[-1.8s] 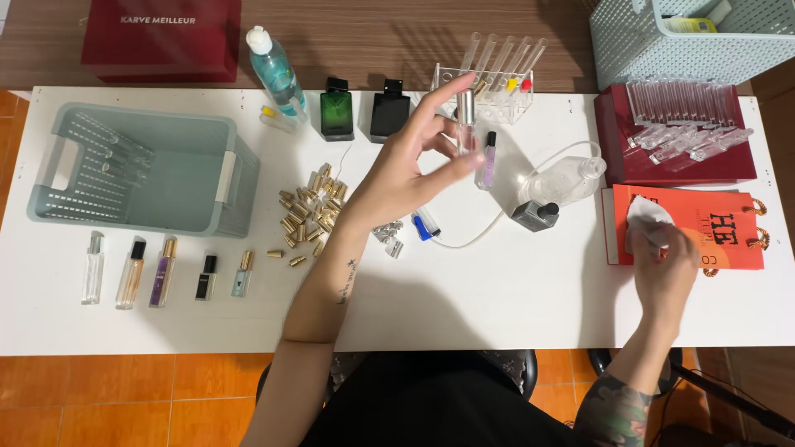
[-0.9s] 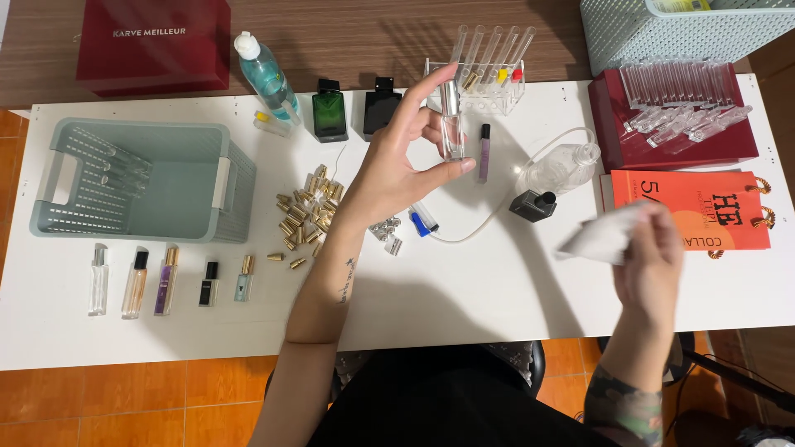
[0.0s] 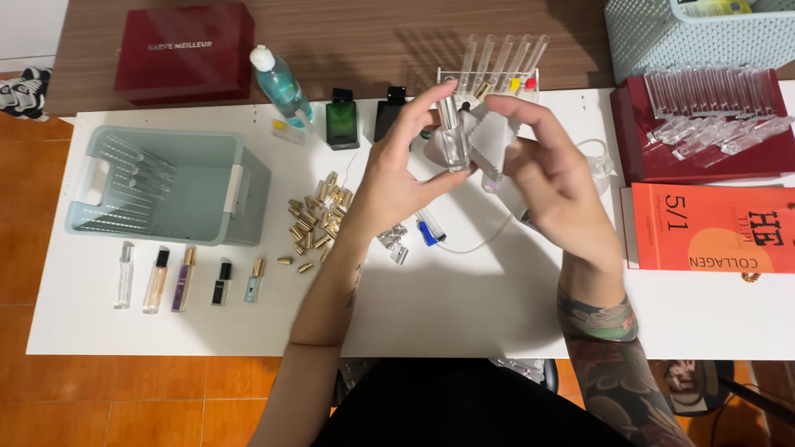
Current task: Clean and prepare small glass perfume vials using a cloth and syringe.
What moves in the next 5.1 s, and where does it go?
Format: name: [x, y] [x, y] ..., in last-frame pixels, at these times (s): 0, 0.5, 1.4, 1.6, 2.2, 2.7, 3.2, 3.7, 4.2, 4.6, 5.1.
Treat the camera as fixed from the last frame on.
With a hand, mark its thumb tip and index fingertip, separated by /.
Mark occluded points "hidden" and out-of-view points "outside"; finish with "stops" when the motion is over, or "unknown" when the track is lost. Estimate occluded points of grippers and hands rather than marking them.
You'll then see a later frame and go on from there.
clear glass perfume vial with silver cap: [452, 132] [450, 126] [451, 133] [445, 130] [452, 139] [445, 142] [446, 149] stops
white cleaning cloth: [486, 140] [480, 128] [470, 131] [459, 132] [445, 148] [445, 148] [436, 148] [444, 152] [444, 149] [440, 160] [444, 171]
left hand: [468, 174]/[447, 94] [466, 167]/[449, 84] [462, 169]/[454, 93] [455, 170]/[448, 90] [461, 174]/[457, 101] [458, 177]/[445, 103] [451, 181]/[447, 107] [448, 194]/[458, 123] [453, 189]/[452, 119] [452, 195]/[452, 122] [453, 192]/[455, 125]
right hand: [515, 156]/[494, 104] [481, 135]/[477, 94] [467, 148]/[451, 125] [478, 161]/[461, 103] [462, 158]/[453, 124] [468, 158]/[456, 110] [443, 169]/[443, 163] [447, 159]/[437, 150] [447, 155]/[440, 136] [447, 172]/[439, 156] [452, 181]/[439, 162]

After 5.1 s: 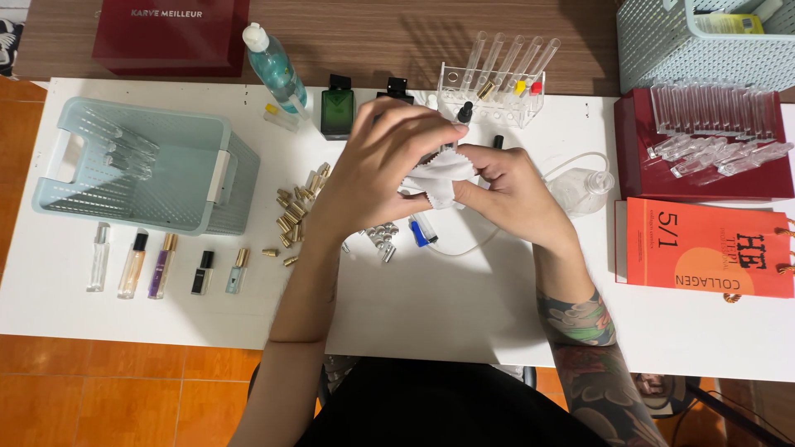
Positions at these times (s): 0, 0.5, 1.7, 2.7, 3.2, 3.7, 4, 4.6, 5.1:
clear glass perfume vial with silver cap: [441, 159] [452, 156] [455, 149] [448, 150] [440, 149] stops
white cleaning cloth: [440, 175] [448, 172] [455, 168] [454, 169] [448, 171] [449, 170] [443, 167] [446, 161] [439, 167]
left hand: [448, 198]/[456, 131] [457, 197]/[467, 132] [459, 179]/[466, 114] [455, 191]/[464, 118] [438, 189]/[449, 118] [439, 194]/[448, 118] [436, 191]/[447, 118] [435, 198]/[449, 121] [444, 189]/[448, 119]
right hand: [447, 187]/[436, 165] [454, 182]/[449, 158] [455, 183]/[459, 167] [456, 181]/[453, 175] [452, 173]/[439, 167] [445, 176]/[433, 169] [446, 175]/[434, 171] [443, 174]/[435, 172] [442, 179]/[431, 160]

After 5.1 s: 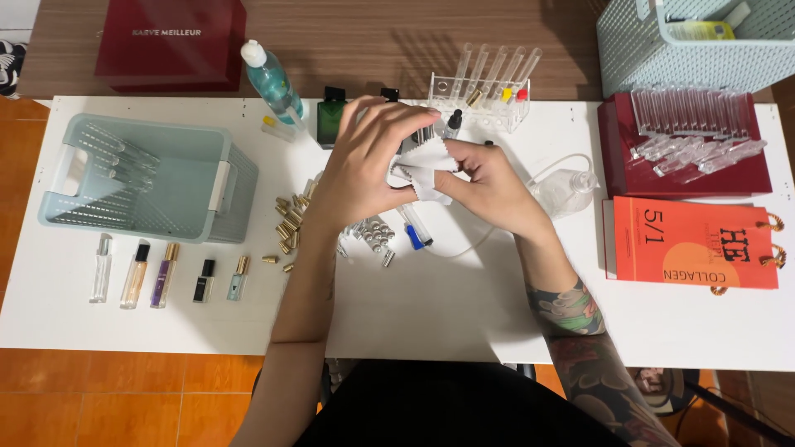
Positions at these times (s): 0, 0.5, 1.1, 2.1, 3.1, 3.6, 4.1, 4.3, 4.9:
white cleaning cloth: [426, 165] [436, 158] [441, 163] [435, 148] [422, 163] [433, 152] [428, 155] [429, 164] [430, 166]
left hand: [431, 186]/[430, 118] [444, 193]/[440, 119] [454, 195]/[449, 123] [431, 178]/[433, 105] [439, 172]/[424, 105] [436, 173]/[433, 112] [429, 169]/[427, 102] [444, 175]/[427, 101] [420, 167]/[434, 109]
right hand: [429, 177]/[419, 160] [446, 161]/[434, 157] [437, 172]/[426, 158] [438, 156]/[427, 149] [433, 175]/[422, 162] [438, 160]/[426, 157] [442, 159]/[427, 147] [439, 178]/[421, 149] [433, 177]/[421, 144]

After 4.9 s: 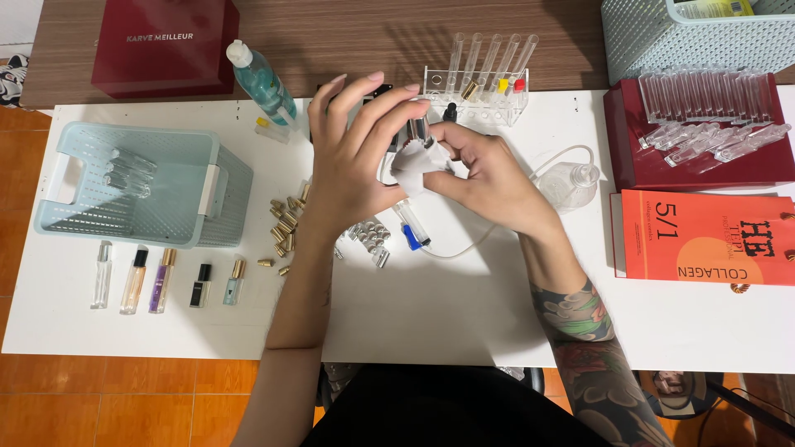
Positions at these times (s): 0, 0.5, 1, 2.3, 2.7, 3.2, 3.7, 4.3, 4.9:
white cleaning cloth: [420, 166] [419, 168] [420, 149] [406, 164] [422, 153] [420, 164] [425, 166] [422, 166] [412, 168]
left hand: [411, 167]/[420, 107] [424, 180]/[414, 106] [411, 168]/[416, 108] [405, 159]/[410, 108] [406, 166]/[407, 105] [422, 170]/[407, 97] [421, 184]/[404, 89] [419, 181]/[415, 93] [413, 188]/[400, 91]
right hand: [423, 178]/[410, 143] [433, 169]/[416, 138] [428, 155]/[415, 156] [414, 177]/[409, 144] [432, 158]/[422, 162] [434, 177]/[423, 145] [446, 170]/[439, 140] [439, 168]/[442, 147] [425, 170]/[422, 156]

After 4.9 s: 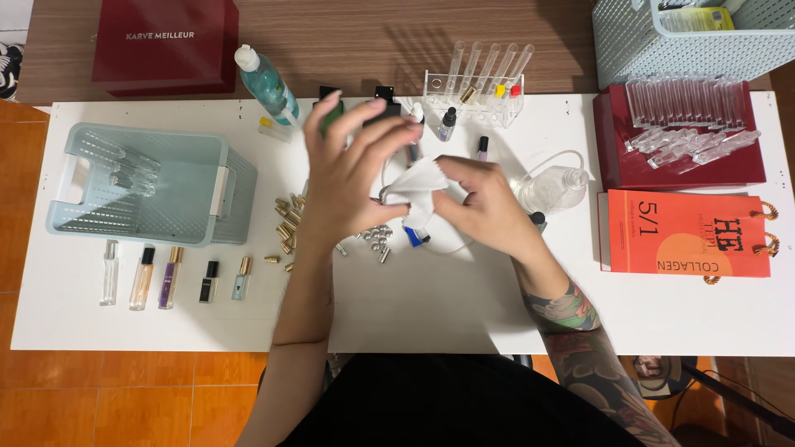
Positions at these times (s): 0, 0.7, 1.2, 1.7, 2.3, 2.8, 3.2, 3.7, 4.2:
clear glass perfume vial with silver cap: [410, 164] [416, 168] [413, 157] [412, 149] [419, 148] [420, 150] [420, 154] [418, 155] [414, 150]
white cleaning cloth: [417, 189] [421, 194] [423, 177] [430, 163] [427, 165] [439, 162] [442, 164] [452, 170] [415, 185]
left hand: [419, 207]/[412, 130] [435, 198]/[420, 141] [421, 178]/[418, 131] [424, 179]/[416, 115] [425, 183]/[423, 121] [426, 199]/[424, 125] [420, 201]/[425, 129] [422, 199]/[417, 120] [416, 173]/[419, 126]
right hand: [429, 191]/[426, 178] [431, 190]/[427, 176] [435, 179]/[425, 167] [428, 169]/[418, 153] [421, 181]/[414, 159] [437, 191]/[428, 173] [437, 176]/[435, 173] [450, 194]/[438, 130] [438, 186]/[427, 139]

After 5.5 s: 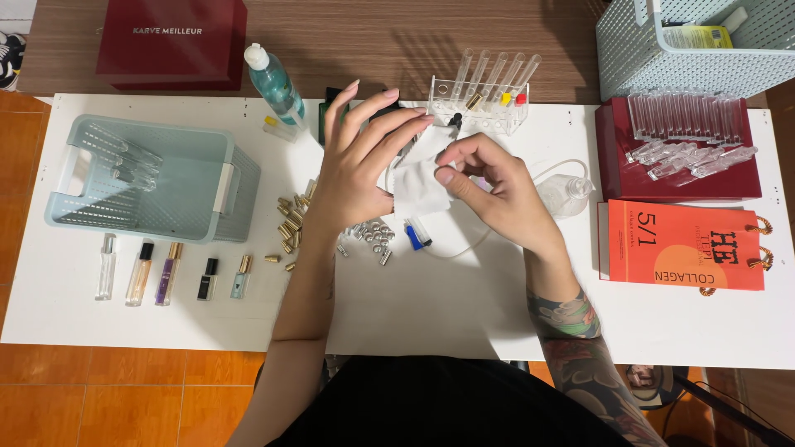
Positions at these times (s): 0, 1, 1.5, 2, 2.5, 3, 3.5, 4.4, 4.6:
white cleaning cloth: [422, 179] [411, 181] [411, 181] [412, 181] [413, 182] [413, 182] [414, 186] [402, 183] [401, 182]
left hand: [395, 170]/[425, 122] [401, 160]/[418, 119] [383, 163]/[418, 121] [390, 161]/[420, 123] [399, 162]/[428, 125] [393, 161]/[428, 125] [401, 163]/[430, 128] [391, 159]/[407, 116] [398, 168]/[417, 126]
right hand: [444, 174]/[447, 164] [433, 194]/[414, 185] [431, 196]/[413, 186] [431, 193]/[412, 186] [431, 191]/[413, 182] [431, 192]/[413, 183] [433, 195]/[415, 187] [422, 190]/[411, 185] [423, 190]/[412, 185]

